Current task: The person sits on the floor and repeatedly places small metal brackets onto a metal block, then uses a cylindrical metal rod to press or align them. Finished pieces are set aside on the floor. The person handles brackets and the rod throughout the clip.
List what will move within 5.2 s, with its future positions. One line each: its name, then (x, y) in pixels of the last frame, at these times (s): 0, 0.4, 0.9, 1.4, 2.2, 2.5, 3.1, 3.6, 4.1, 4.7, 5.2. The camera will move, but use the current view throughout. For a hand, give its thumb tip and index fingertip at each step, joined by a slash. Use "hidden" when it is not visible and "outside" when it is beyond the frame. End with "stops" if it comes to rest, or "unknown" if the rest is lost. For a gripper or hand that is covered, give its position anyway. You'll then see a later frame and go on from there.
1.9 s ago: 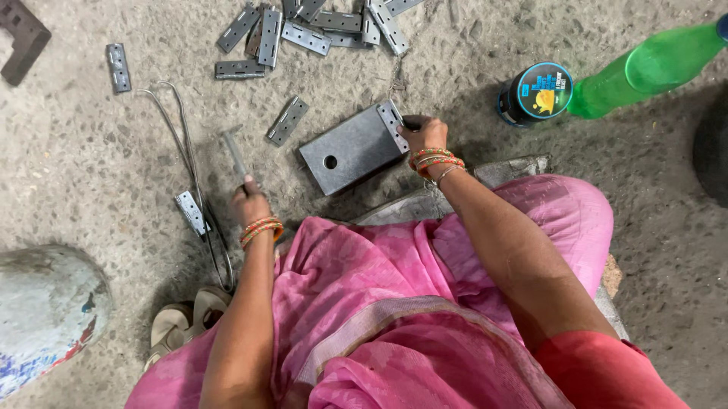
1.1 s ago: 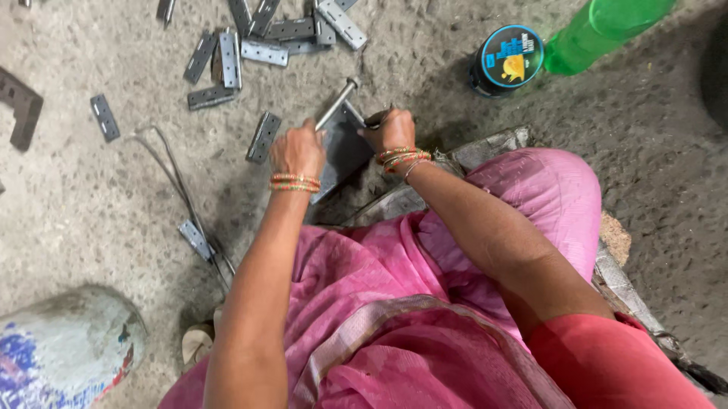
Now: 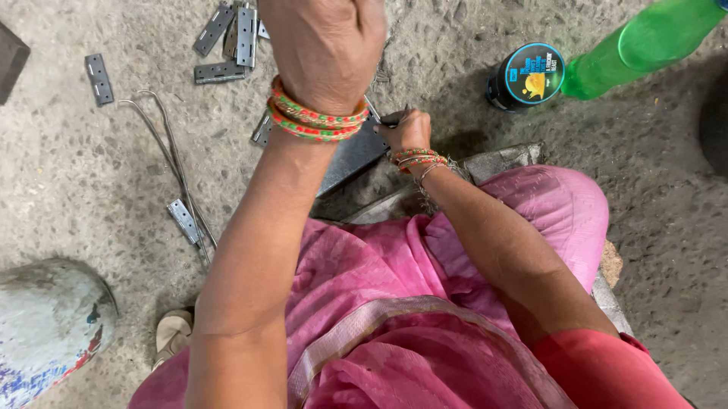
long steel bolt rod: (351, 110) (350, 111) (385, 41) (275, 136) (266, 176) stops
steel hinge bracket: (373, 111) (368, 119) (375, 122) (376, 113) (353, 115) (114, 235) outside hidden hidden hidden hidden
steel hinge bracket: (263, 130) (263, 130) (263, 130) (263, 130) (263, 130) (263, 130) (263, 130) (263, 130) (263, 130) (281, 104) (268, 74)
left hand: outside (335, 132)/(327, 128) (369, 77)/(361, 42) (276, 164)/(270, 156) (346, 135)/(325, 123) (125, 241)/(106, 229) outside outside (245, 168)/(241, 163) (291, 115)/(276, 98) (274, 74)/(263, 67)
right hand: (377, 128)/(386, 119) (371, 129)/(382, 120) (376, 125)/(383, 118) (383, 113)/(389, 107) (382, 104)/(370, 103) (386, 100)/(379, 92) (367, 127)/(363, 116) (400, 97)/(393, 86) (451, 65)/(448, 57) (397, 90)/(395, 82) (389, 90)/(388, 82)

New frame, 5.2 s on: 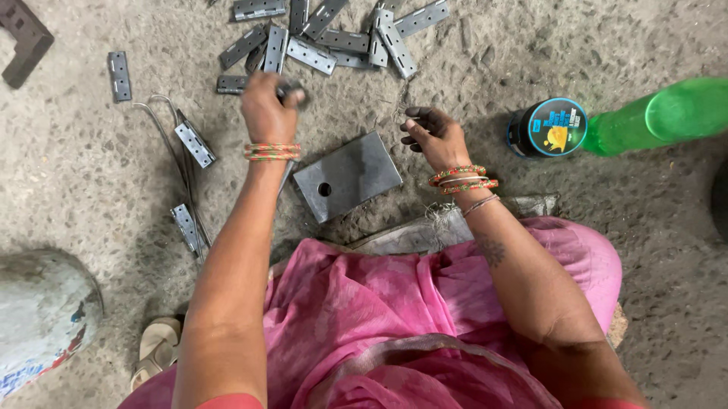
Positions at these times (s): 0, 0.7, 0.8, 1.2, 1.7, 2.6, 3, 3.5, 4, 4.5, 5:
long steel bolt rod: (286, 176) (286, 176) (286, 176) (286, 176) (286, 176) (280, 187) (282, 181) (268, 165) (338, 143) (356, 170) (283, 157)
steel hinge bracket: (289, 92) (353, 155) (370, 152) (395, 141) (398, 136) (376, 151) (375, 151) (371, 149) (368, 151) (369, 153) (376, 151)
left hand: (295, 93)/(284, 85) (356, 175)/(341, 165) (371, 175)/(359, 169) (388, 158)/(387, 151) (392, 165)/(373, 133) (274, 226)/(260, 219) (274, 209)/(265, 204) (297, 183)/(299, 179) (335, 173)/(328, 180) (351, 196)/(340, 198) (297, 194)/(297, 195)
right hand: (409, 121)/(408, 112) (385, 154)/(392, 144) (383, 155)/(393, 149) (397, 128)/(394, 121) (403, 127)/(397, 129) (375, 171)/(379, 143) (386, 165)/(395, 157) (385, 166)/(393, 160) (382, 166)/(390, 158) (383, 172)/(390, 157) (389, 166)/(404, 152)

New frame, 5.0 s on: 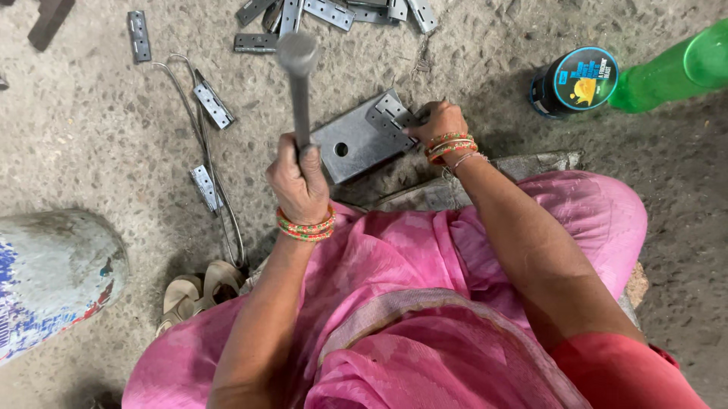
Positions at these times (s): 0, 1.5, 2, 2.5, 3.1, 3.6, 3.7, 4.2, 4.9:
long steel bolt rod: (300, 108) (364, 150) (369, 148) (291, 141) (292, 130) (292, 127) (293, 128) (291, 160) (291, 160)
steel block with hole: (363, 137) (363, 137) (363, 137) (363, 137) (363, 137) (363, 137) (363, 137) (369, 131) (388, 125)
steel hinge bracket: (392, 118) (403, 116) (407, 113) (404, 112) outside hidden hidden hidden hidden
left hand: (313, 150)/(313, 154) (354, 171)/(340, 176) (354, 167)/(343, 171) (293, 167)/(286, 170) (312, 138)/(301, 138) (310, 142)/(298, 136) (316, 149)/(302, 143) (360, 169)/(322, 143) (369, 154)/(344, 125)
right hand: (405, 134)/(421, 120) (411, 131)/(428, 118) (412, 133)/(428, 120) (408, 112)/(419, 110) outside outside (540, 25)/(529, 17) (419, 133)/(429, 104) (438, 136)/(445, 114)

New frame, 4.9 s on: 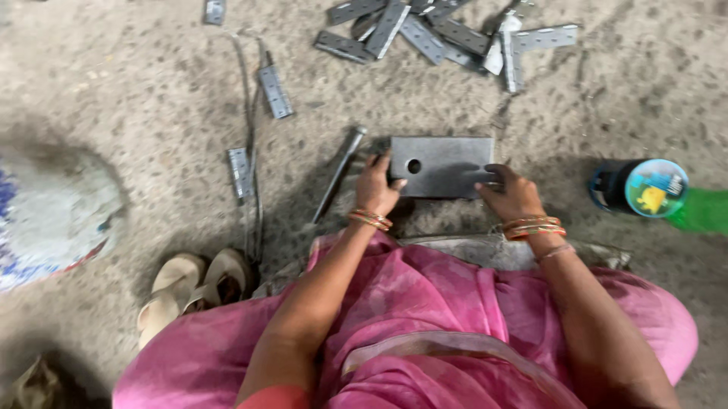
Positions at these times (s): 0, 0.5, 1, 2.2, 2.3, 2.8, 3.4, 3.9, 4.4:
steel hinge bracket: (241, 173) (241, 173) (236, 155) (418, 149) (425, 150) (469, 166) (476, 167) (471, 169) (461, 181)
left hand: (403, 183)/(389, 148) (291, 140)/(285, 129) (244, 159)/(225, 157) (400, 167)/(389, 157) (408, 165)/(396, 155) (442, 167)/(442, 165) (453, 177)/(448, 167) (447, 176)/(443, 178) (431, 187)/(438, 183)
right hand: (478, 187)/(489, 168) (486, 168)/(489, 154) (487, 171)/(492, 158) (449, 166)/(456, 154) (443, 166)/(452, 155) (451, 154)/(454, 158) (463, 156)/(463, 159) (467, 161)/(461, 160) (456, 174)/(445, 167)

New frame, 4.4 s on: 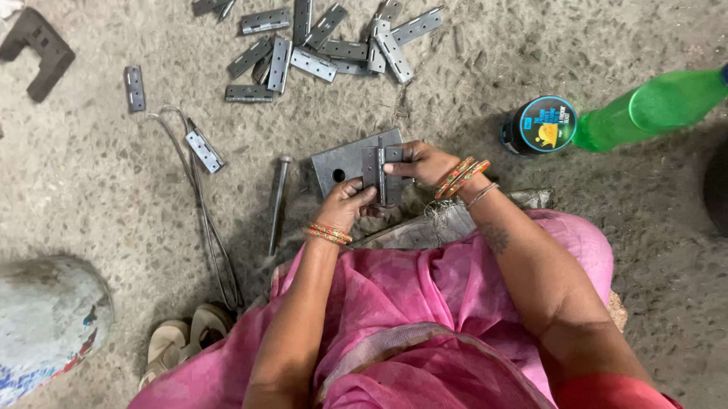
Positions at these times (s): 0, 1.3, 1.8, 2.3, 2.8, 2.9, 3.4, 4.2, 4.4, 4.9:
steel hinge bracket: (392, 55) (397, 68) (395, 69) (394, 74) (374, 95) (361, 98) (300, 130) (337, 148) stops
left hand: (373, 189)/(380, 183) (394, 63)/(402, 52) (397, 62)/(398, 58) (400, 59)/(397, 61) (371, 103)/(369, 92) (358, 109)/(351, 93) (312, 136)/(296, 128) (337, 161)/(325, 154) stops
right hand: (384, 170)/(376, 167) (394, 148)/(396, 132) (394, 148)/(399, 128) (394, 148)/(399, 129) (391, 140)/(396, 121) (390, 138)/(396, 120) (381, 129)/(386, 114) stops

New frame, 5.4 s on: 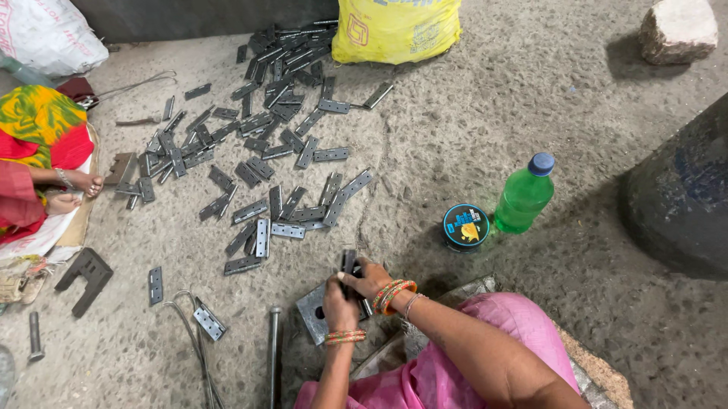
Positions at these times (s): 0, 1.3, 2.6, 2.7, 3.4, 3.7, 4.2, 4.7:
long steel bolt rod: (274, 356) (274, 356) (275, 344) (273, 341) (318, 293) (347, 310) (338, 313) (338, 312)
steel hinge bracket: (364, 306) (362, 282) (313, 315) stops
steel hinge bracket: (348, 269) (405, 234) (368, 275) (369, 277) (362, 278) (383, 260) stops
left hand: (350, 283)/(337, 278) (385, 301)/(371, 278) (283, 359)/(270, 364) (279, 353)/(272, 360) (338, 311)/(337, 311) (353, 326)/(349, 338) stops
right hand: (344, 276)/(360, 266) (391, 217)/(398, 221) (371, 284)/(375, 269) (374, 285)/(380, 273) (372, 284)/(377, 276) (373, 285)/(378, 275) (375, 280)/(403, 260) (389, 264)/(395, 254)

